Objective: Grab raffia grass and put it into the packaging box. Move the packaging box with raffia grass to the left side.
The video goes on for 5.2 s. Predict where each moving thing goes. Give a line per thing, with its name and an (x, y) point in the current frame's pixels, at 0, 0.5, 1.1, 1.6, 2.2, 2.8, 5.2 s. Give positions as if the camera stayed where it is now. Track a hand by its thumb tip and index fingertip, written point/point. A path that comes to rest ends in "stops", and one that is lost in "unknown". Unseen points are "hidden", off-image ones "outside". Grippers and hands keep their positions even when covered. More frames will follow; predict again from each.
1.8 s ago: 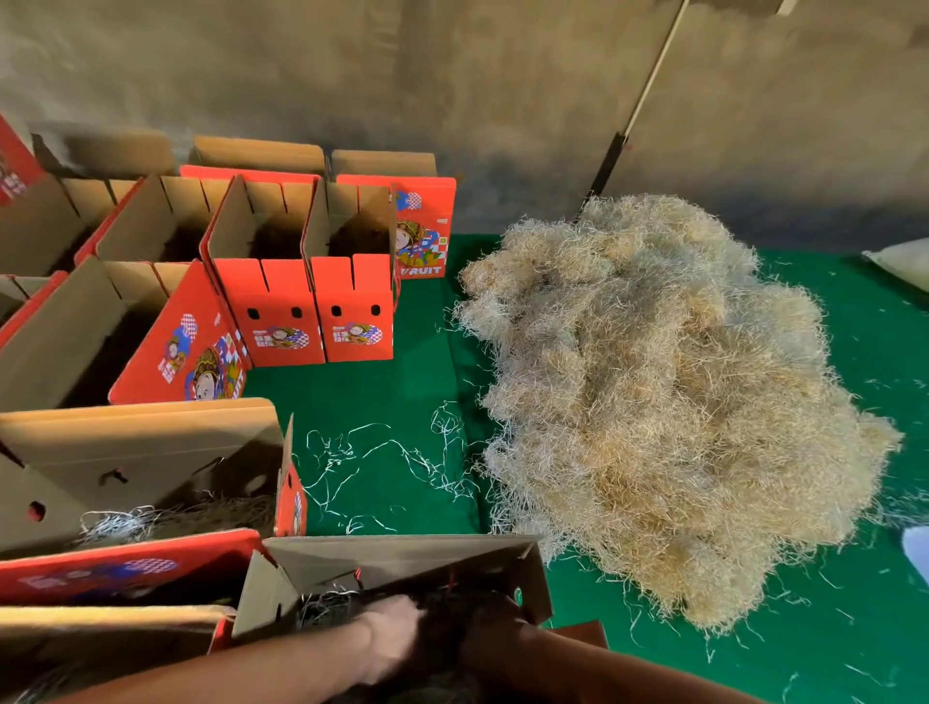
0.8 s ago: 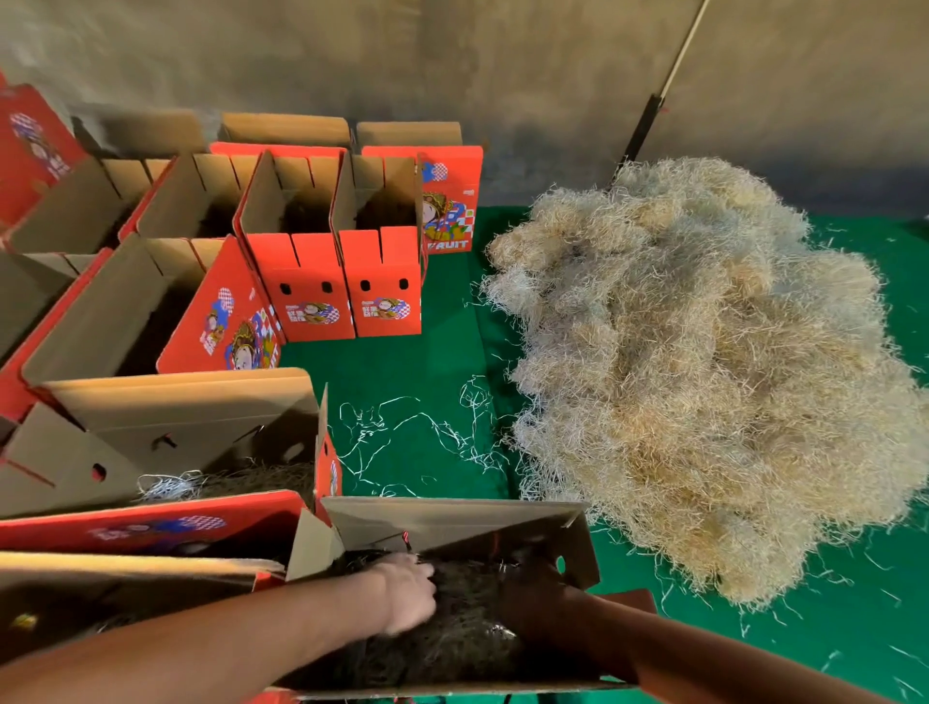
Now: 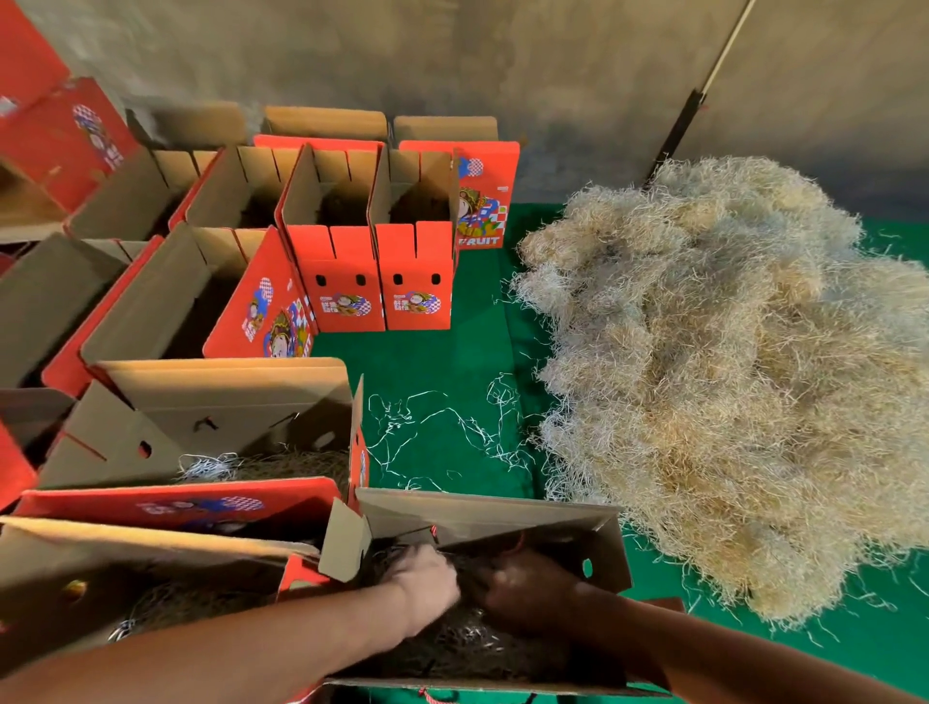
red fruit gift box: (486, 595) (486, 595) (480, 588) (508, 513) (295, 294) (66, 367) outside
clump of raffia grass: (467, 624) (460, 616) (470, 594) (488, 526) hidden hidden hidden
left hand: (411, 593)/(419, 588) (415, 607)/(427, 571) (422, 507)/(427, 456) (442, 408)/(400, 423) (79, 130)/(82, 148) outside unknown
right hand: (496, 594)/(491, 583) (517, 584)/(508, 575) (600, 559)/(597, 479) (665, 428)/(640, 445) (436, 160)/(438, 136) (176, 161)/(209, 157) (358, 230)/(374, 199)

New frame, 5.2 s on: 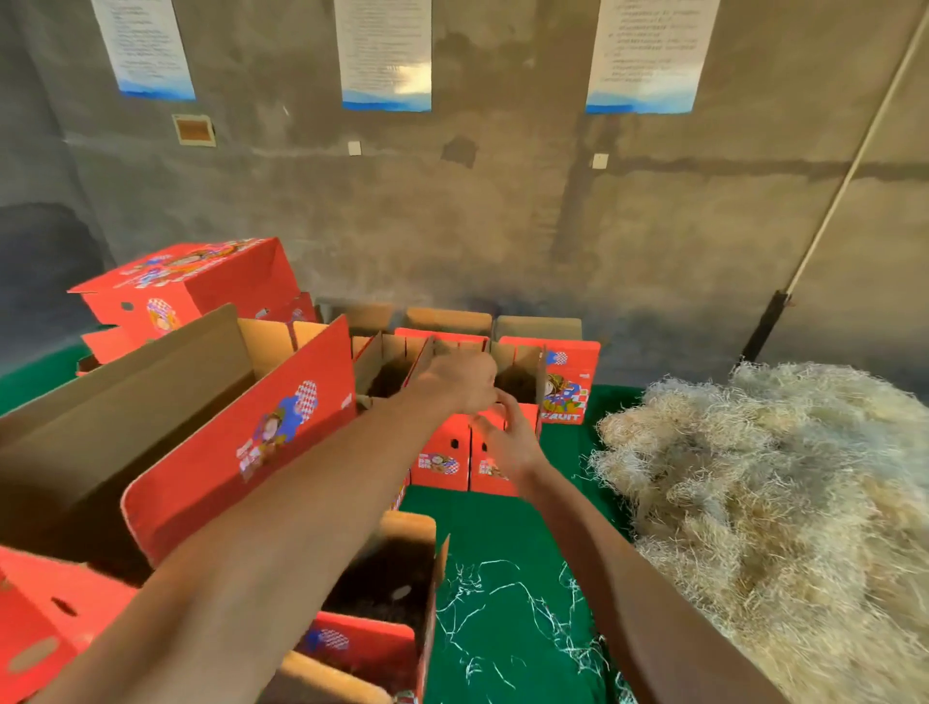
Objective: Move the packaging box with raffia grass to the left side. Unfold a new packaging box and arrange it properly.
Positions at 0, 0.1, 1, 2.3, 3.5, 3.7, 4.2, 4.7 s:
red fruit gift box: (505, 421) (510, 418) (518, 393) outside outside stops
clump of raffia grass: hidden hidden hidden hidden (785, 524) (785, 524) (756, 495) (703, 401)
right hand: (471, 416)/(485, 393) (493, 424)/(505, 400) (548, 402)/(543, 407) (668, 626)/(659, 623) (786, 567)/(830, 519) (773, 560)/(824, 507) (760, 510)/(754, 480) (711, 356)/(728, 329)

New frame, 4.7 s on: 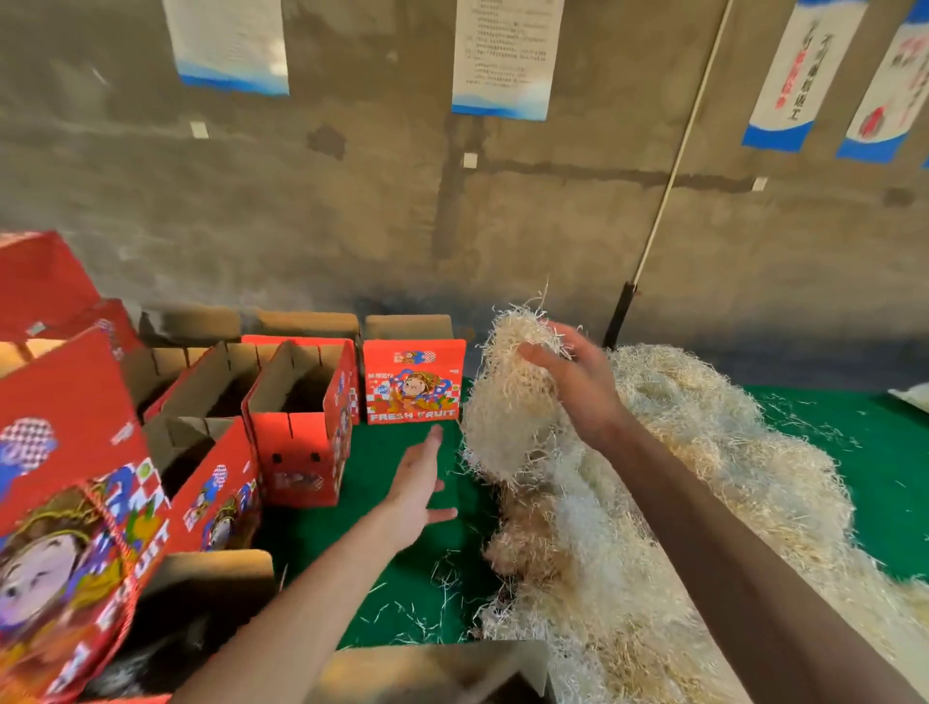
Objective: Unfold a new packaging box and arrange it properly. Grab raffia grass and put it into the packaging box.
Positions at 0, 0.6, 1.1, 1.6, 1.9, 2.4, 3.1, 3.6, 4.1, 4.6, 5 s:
clump of raffia grass: (515, 392) (453, 446) (417, 613) outside outside (383, 687) outside outside outside outside outside
left hand: (439, 424)/(439, 446) (431, 411)/(435, 413) (423, 556)/(391, 545) outside/(324, 636) outside/(314, 647) outside/(277, 670) (305, 688)/(313, 696) (403, 647)/(396, 622) (367, 690)/outside outside outside
right hand: (518, 348)/(530, 321) (500, 366)/(491, 374) (414, 606)/(418, 555) outside/(450, 675) outside/(466, 693) (519, 691)/(501, 668) (501, 678)/(498, 621) (501, 635)/(487, 608) (517, 659)/(516, 620) outside outside

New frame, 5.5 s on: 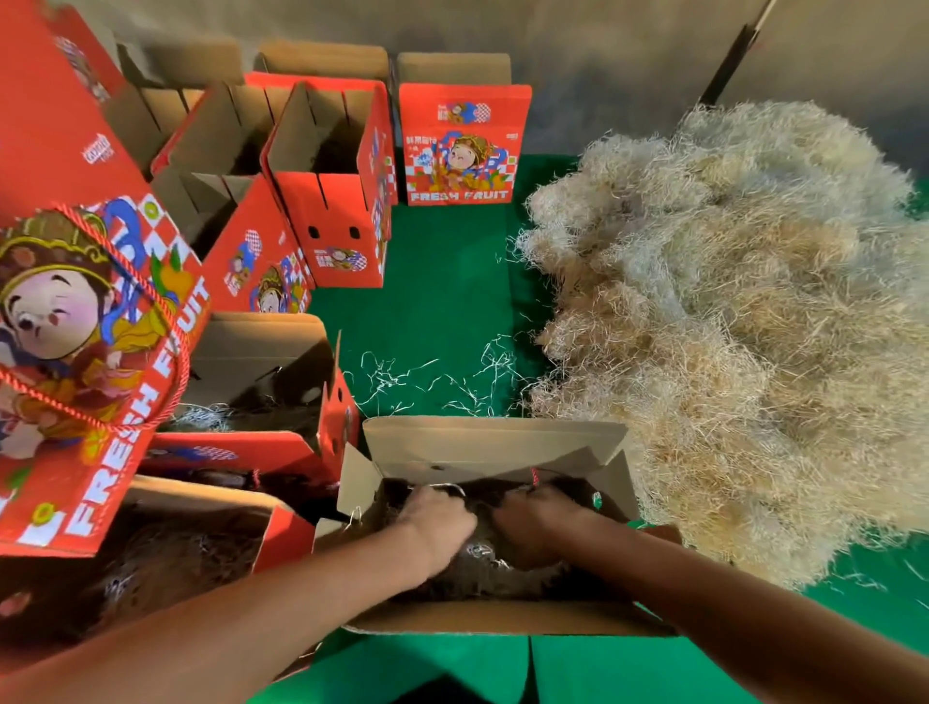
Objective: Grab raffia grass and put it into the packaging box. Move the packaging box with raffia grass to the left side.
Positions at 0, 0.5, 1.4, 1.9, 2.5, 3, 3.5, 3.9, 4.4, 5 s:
red fruit gift box: (496, 525) (496, 525) (496, 525) (496, 525) (496, 525) (496, 525) (496, 525) (496, 525) (514, 570) (443, 510)
clump of raffia grass: (479, 554) (476, 559) (481, 560) (482, 561) (470, 562) (475, 558) (478, 562) (478, 563) (487, 569) (428, 535)
left hand: (435, 529)/(443, 523) (412, 542)/(458, 514) (419, 533)/(425, 522) (419, 566)/(451, 541) (424, 555)/(443, 533) (427, 554)/(444, 534) (415, 546)/(426, 525) (448, 546)/(447, 527) (525, 448)/(542, 406) (440, 417)/(451, 415)
right hand: (502, 543)/(516, 529) (513, 588)/(481, 515) (545, 546)/(539, 537) (535, 592)/(516, 562) (500, 560)/(481, 536) (523, 575)/(522, 565) (539, 571)/(539, 544) (531, 535)/(531, 522) (657, 419)/(644, 410) (542, 467)/(525, 458)

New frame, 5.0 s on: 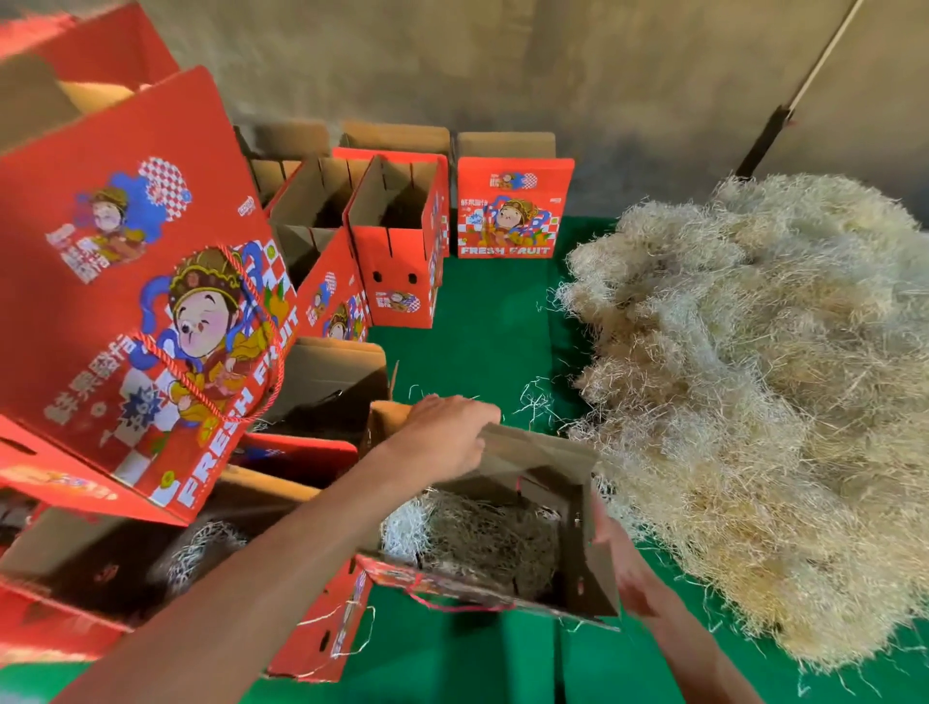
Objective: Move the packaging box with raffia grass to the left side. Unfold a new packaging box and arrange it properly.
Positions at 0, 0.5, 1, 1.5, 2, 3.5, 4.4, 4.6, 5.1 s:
red fruit gift box: (486, 515) (421, 490) (340, 467) (307, 468) (298, 456) stops
red fruit gift box: (322, 286) (322, 286) (322, 286) (322, 286) (264, 288) (566, 371) (544, 518) (527, 533) (541, 515)
clump of raffia grass: (472, 537) (416, 503) (334, 479) (318, 478) (301, 478) stops
left hand: (484, 436)/(494, 436) (426, 407)/(440, 387) (353, 383)/(366, 355) (341, 373)/(373, 379) (348, 284)/(337, 245) (557, 363)/(585, 361) (547, 545)/(555, 526) (582, 501)/(581, 486) (587, 444)/(571, 448)
right hand: (576, 494)/(559, 488) (525, 442)/(509, 465) (452, 419)/(445, 441) (418, 410)/(402, 438) (431, 266)/(425, 276) (685, 330)/(676, 339) (685, 493)/(656, 496) (656, 501)/(640, 506) (706, 410)/(785, 380)

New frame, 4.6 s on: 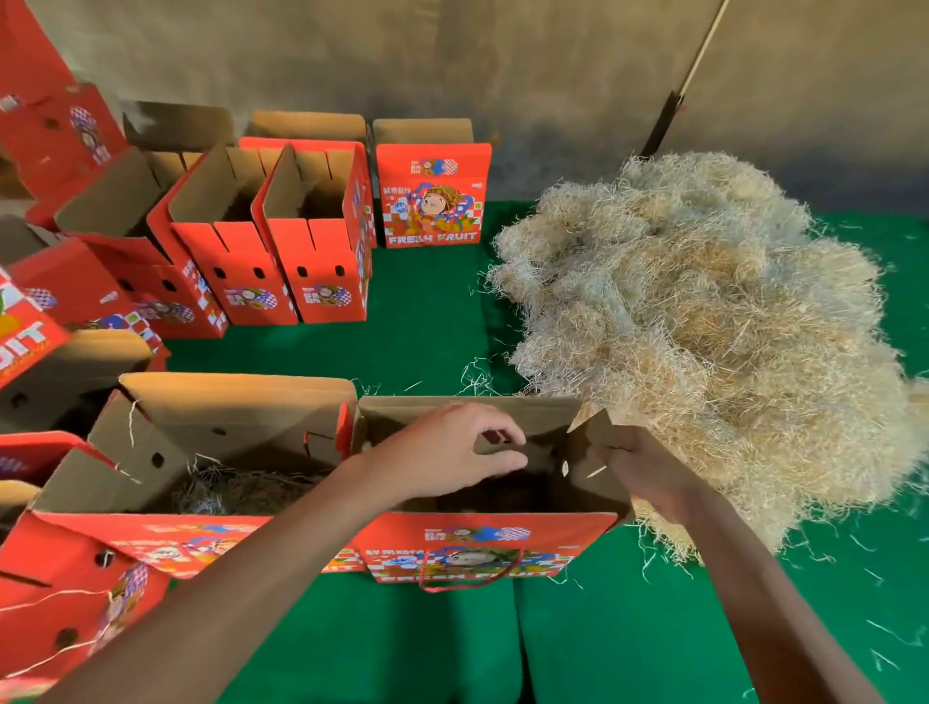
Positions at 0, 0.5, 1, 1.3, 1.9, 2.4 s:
red fruit gift box: (479, 494) (492, 472) (511, 435) stops
clump of raffia grass: hidden (635, 352) (604, 350) (616, 332) (670, 175) (616, 158)
left hand: (527, 457)/(525, 444) (528, 406)/(514, 413) (515, 348)/(510, 368) (515, 350)/(514, 367) (635, 234)/(589, 211) (640, 121)/(591, 152)
right hand: (595, 451)/(581, 458) (631, 366)/(694, 332) (618, 372)/(644, 348) (629, 328)/(646, 334) (733, 99)/(725, 139) (697, 168)/(717, 149)

